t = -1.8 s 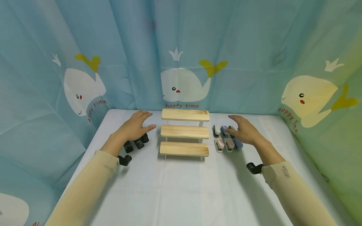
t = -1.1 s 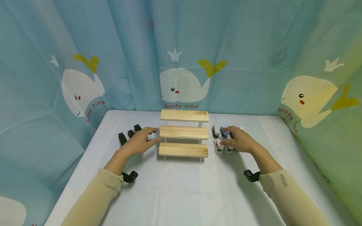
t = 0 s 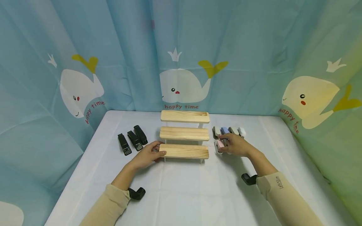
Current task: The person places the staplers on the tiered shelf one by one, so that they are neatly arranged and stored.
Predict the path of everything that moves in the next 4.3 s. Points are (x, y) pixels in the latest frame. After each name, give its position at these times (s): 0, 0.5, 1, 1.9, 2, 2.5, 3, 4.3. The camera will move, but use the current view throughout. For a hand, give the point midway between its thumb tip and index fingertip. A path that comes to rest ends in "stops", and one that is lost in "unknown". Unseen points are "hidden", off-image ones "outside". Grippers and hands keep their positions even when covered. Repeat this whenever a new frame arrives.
pink mini stapler: (219, 146) (219, 145) (219, 145) (219, 145) (219, 145) (219, 143) (220, 137) (213, 113)
right hand: (225, 143) (225, 144) (224, 144) (223, 145) (223, 145) (224, 142) (224, 136) (217, 114)

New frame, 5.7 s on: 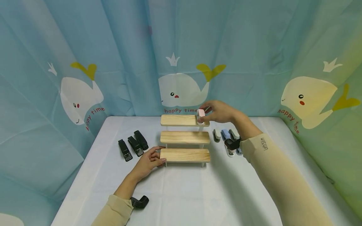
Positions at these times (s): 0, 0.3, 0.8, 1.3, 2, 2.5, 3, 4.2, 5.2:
right hand: (205, 116) (205, 116) (205, 115) (205, 115) (205, 115) (211, 113) (222, 119) (236, 143) (235, 146)

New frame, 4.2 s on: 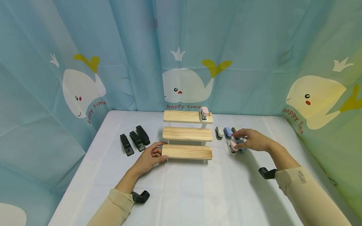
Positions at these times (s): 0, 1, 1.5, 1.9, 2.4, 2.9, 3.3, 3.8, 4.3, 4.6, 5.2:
pink mini stapler: (232, 146) (233, 145) (233, 145) (233, 146) (233, 145) (232, 145) (231, 143) (232, 136) (232, 130) (231, 124) (228, 116)
right hand: (239, 142) (238, 145) (238, 145) (238, 146) (238, 146) (237, 146) (236, 143) (236, 137) (235, 129) (235, 124) (232, 117)

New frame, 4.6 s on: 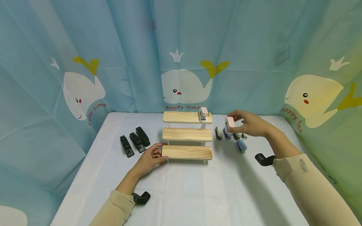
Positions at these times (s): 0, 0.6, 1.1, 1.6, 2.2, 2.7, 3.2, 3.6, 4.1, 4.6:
pink mini stapler: (230, 124) (226, 115) (221, 107) (212, 103) (201, 104) (196, 107) (194, 109) (194, 111) stops
right hand: (234, 124) (231, 116) (225, 108) (217, 104) (206, 104) (200, 107) (199, 110) stops

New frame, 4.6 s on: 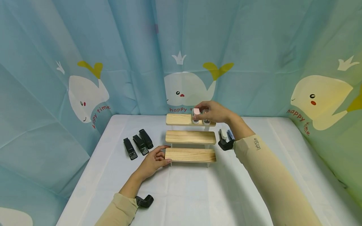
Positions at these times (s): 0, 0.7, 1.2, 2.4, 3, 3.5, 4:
right hand: (201, 114) (202, 113) (210, 110) (230, 120) (229, 129) (227, 133) (227, 134)

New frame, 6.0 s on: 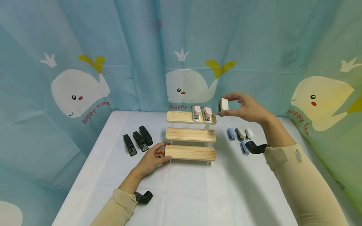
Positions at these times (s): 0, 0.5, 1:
pale green mini stapler: (223, 105) (214, 103) (203, 102)
right hand: (228, 106) (218, 103) (207, 102)

